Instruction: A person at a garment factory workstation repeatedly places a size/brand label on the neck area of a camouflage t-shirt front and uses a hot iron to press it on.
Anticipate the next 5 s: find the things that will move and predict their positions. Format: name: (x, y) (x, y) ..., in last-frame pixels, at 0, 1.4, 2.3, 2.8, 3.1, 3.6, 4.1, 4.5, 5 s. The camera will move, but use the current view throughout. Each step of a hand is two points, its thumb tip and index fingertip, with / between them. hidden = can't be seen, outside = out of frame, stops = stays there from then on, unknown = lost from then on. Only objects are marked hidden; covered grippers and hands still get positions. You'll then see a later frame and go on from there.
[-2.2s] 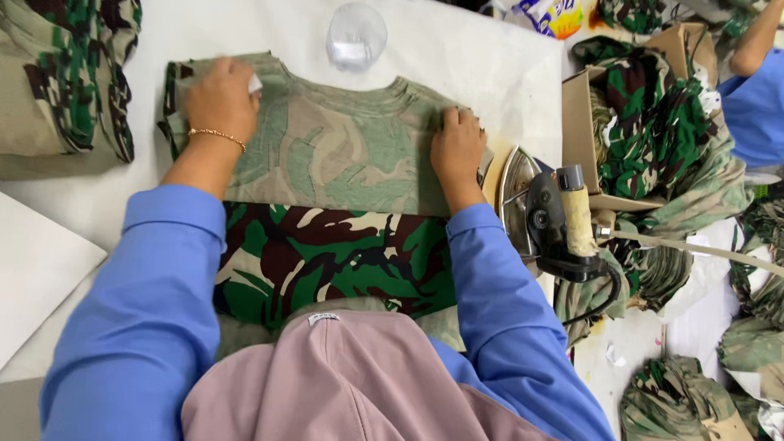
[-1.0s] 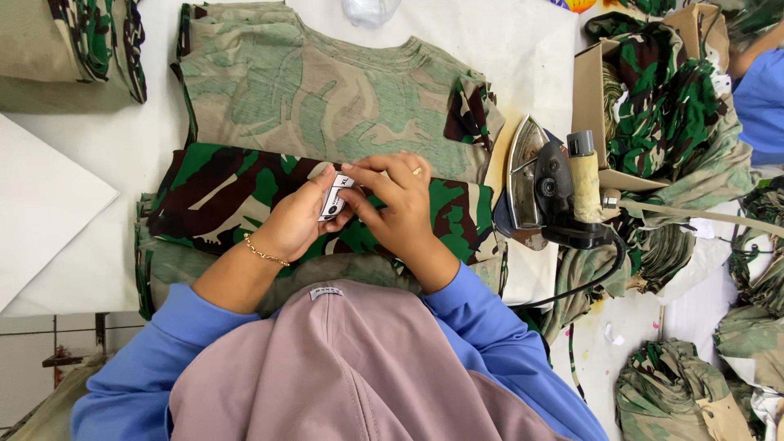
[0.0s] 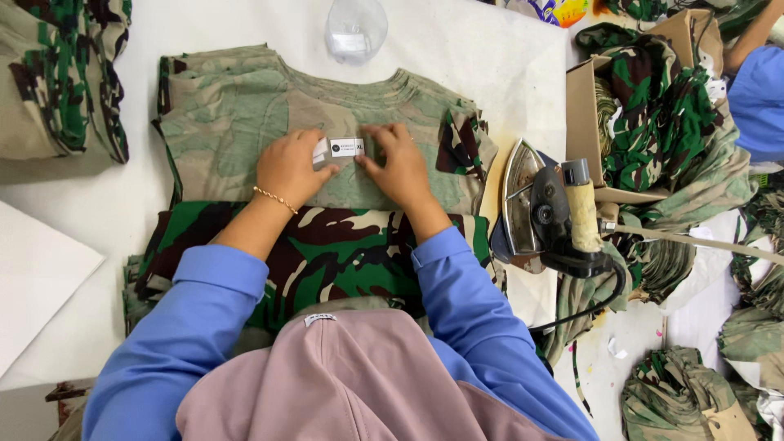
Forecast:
steam iron with taped handle: (552, 213) (502, 207) (529, 196) (559, 208) stops
bunch of white labels: (320, 151) (122, 282) (168, 315) (237, 288) (238, 322) (225, 329) (220, 273) (229, 64) (346, 175)
camouflage t-shirt panel: (337, 252) (337, 252) (337, 252) (337, 252) (337, 252) (313, 243) (327, 233) (338, 140) (334, 138)
left hand: (332, 169)/(321, 140) (151, 269)/(152, 257) (181, 292)/(199, 288) (221, 295)/(233, 289) (237, 328)/(245, 315) (248, 318)/(246, 310) (220, 279)/(226, 266) (228, 74)/(223, 73) (339, 176)/(343, 166)
right hand: (360, 158)/(365, 130) (500, 166)/(521, 155) (514, 149)/(533, 149) (494, 191)/(510, 171) (312, 311)/(321, 284) (293, 273)/(298, 274) (434, 268)/(427, 253) (457, 117)/(457, 110) (381, 182)/(378, 167)

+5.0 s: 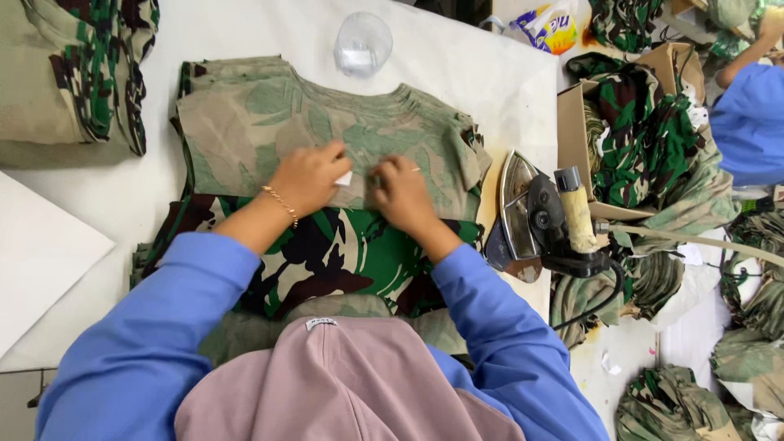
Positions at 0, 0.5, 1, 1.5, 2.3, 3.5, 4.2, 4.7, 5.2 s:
steam iron with taped handle: (546, 217) (546, 217) (546, 217) (546, 217) (546, 217) (527, 219) (357, 131) (532, 210) (555, 225)
bunch of white labels: (343, 179) (279, 161) (307, 278) (276, 240) (332, 158) (154, 259) (199, 298) (200, 313) (291, 299)
white XL label: hidden hidden hidden (355, 231) (353, 153) stops
left hand: (337, 180)/(340, 170) (270, 163)/(271, 161) (297, 254)/(327, 259) (284, 236)/(300, 236) (341, 167)/(333, 146) (159, 234)/(168, 235) (211, 275)/(219, 274) (220, 292)/(225, 290) (298, 308)/(301, 285)
right hand: (376, 189)/(374, 174) (345, 219)/(343, 208) (309, 287)/(311, 264) (364, 223)/(366, 216) (358, 168)/(369, 146) (532, 205)/(554, 197) (330, 86)/(363, 89) (522, 167)/(545, 166) (549, 204)/(578, 180)

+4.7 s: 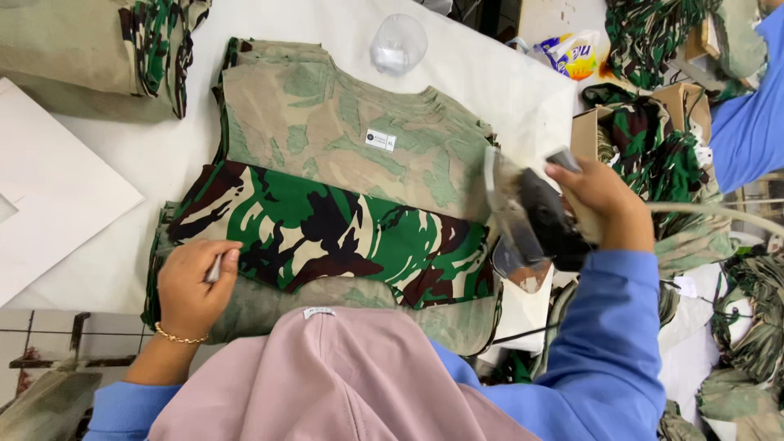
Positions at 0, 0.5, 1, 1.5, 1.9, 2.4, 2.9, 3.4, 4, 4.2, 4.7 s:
steam iron with taped handle: (541, 214) (560, 235) (544, 231) (551, 221) stops
bunch of white labels: (214, 268) (300, 271) (300, 283) (365, 279) (383, 278) (284, 239) (291, 114) (299, 73) (317, 125) (327, 119) (377, 227)
camouflage t-shirt panel: (337, 238) (337, 238) (337, 238) (337, 238) (337, 230) (350, 222) (366, 143) stops
left hand: (236, 251)/(240, 249) (306, 280)/(311, 258) (311, 290)/(315, 266) (374, 284)/(377, 272) (391, 284)/(392, 272) (282, 249)/(277, 241) (301, 126)/(282, 123) (296, 87)/(289, 76) (307, 123)/(335, 104) (319, 118)/(341, 98) (365, 185)/(402, 204)
right hand: (538, 169)/(558, 173) (557, 213)/(587, 191) (558, 211)/(588, 185) (495, 235)/(505, 212) (434, 270)/(439, 274) (446, 258)/(452, 244) (432, 143)/(450, 148) (444, 116)/(460, 124) (431, 150)/(442, 114) (441, 135)/(460, 102) (383, 220)/(387, 201)

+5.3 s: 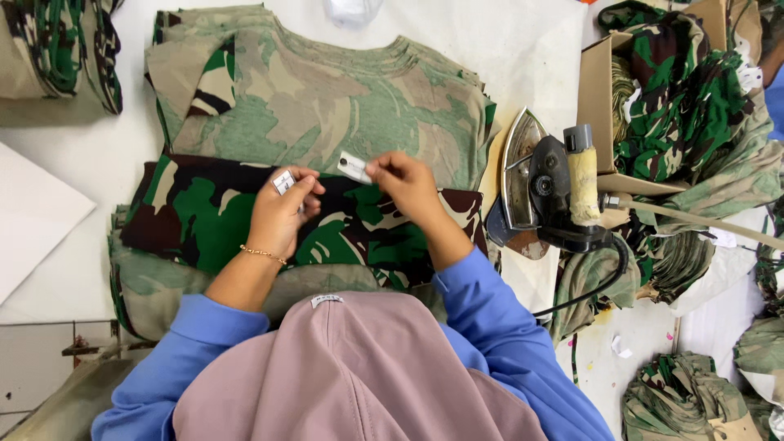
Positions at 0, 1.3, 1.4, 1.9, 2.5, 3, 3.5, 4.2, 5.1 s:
steam iron with taped handle: (552, 184) (552, 184) (552, 184) (552, 184) (552, 184) (552, 184) (552, 184) (521, 193) (457, 143)
bunch of white labels: (284, 183) (273, 165) (261, 156) (251, 142) (315, 144) (319, 149) (315, 148) (268, 275) (243, 279)
white XL label: (355, 168) (320, 171) (310, 163) (294, 138) (341, 111) stops
left hand: (311, 178)/(314, 174) (301, 158)/(302, 153) (294, 150)/(294, 146) (273, 130)/(273, 129) (313, 142)/(312, 136) (320, 150)/(317, 145) (312, 153)/(314, 141) (293, 276)/(296, 265) (265, 276)/(274, 251)
right hand: (370, 170)/(372, 169) (363, 146)/(353, 151) (353, 136)/(349, 143) (344, 136)/(342, 134) (345, 124)/(347, 98) (348, 124)/(352, 98) (360, 123)/(368, 95) (551, 153)/(551, 164) (444, 85)/(468, 90)

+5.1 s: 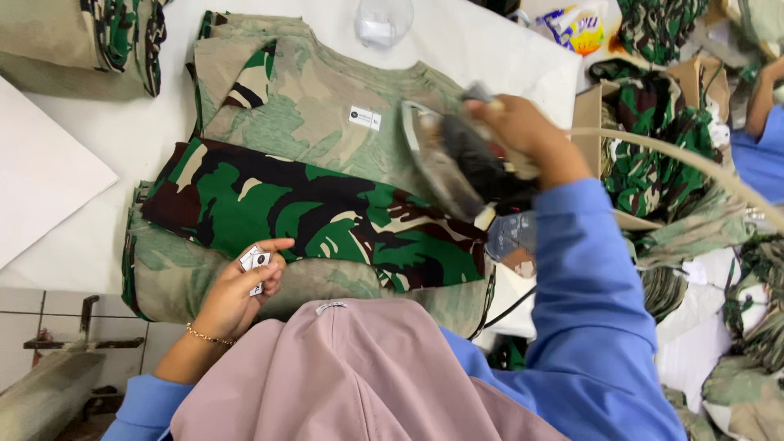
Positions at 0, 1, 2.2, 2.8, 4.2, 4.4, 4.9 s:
steam iron with taped handle: (468, 159) (543, 223) stops
bunch of white labels: (255, 265) (340, 266) (244, 152) (273, 38) (309, 204) (322, 214) (318, 218)
camouflage t-shirt panel: (318, 214) (320, 211) (351, 185) (357, 122) (346, 118) stops
left hand: (277, 264)/(286, 242) (353, 273)/(353, 261) (236, 170)/(250, 153) (273, 46)/(263, 42) (307, 180)/(333, 174) (315, 192)/(343, 176) (322, 201)/(339, 185)
right hand: (464, 104)/(482, 114) (396, 259)/(406, 258) (467, 198)/(468, 203) (454, 88)/(456, 82) (387, 172)/(390, 164) (323, 224)/(330, 201) (346, 221)/(350, 219)

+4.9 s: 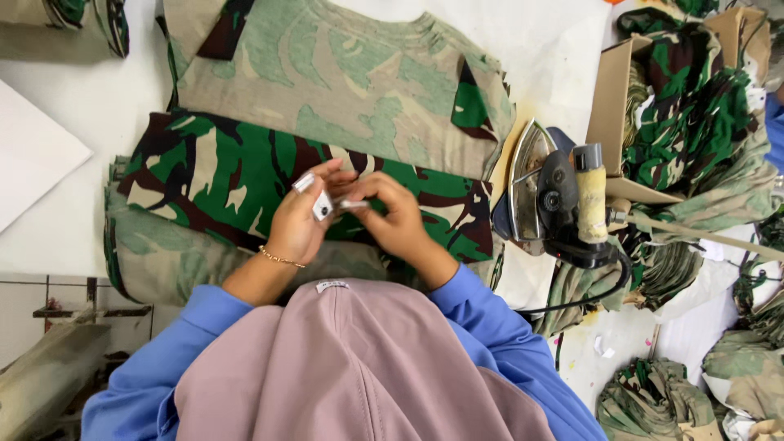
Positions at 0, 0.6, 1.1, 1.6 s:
bunch of white labels: (316, 200) (334, 80) stops
white XL label: (354, 205) (360, 68) (362, 76) (364, 78)
left hand: (320, 181)/(339, 162) (344, 89)/(340, 59) (350, 87)/(345, 58) (348, 91)/(348, 60)
right hand: (347, 205)/(351, 202) (373, 89)/(380, 62) (374, 88)/(378, 67) (372, 91)/(382, 70)

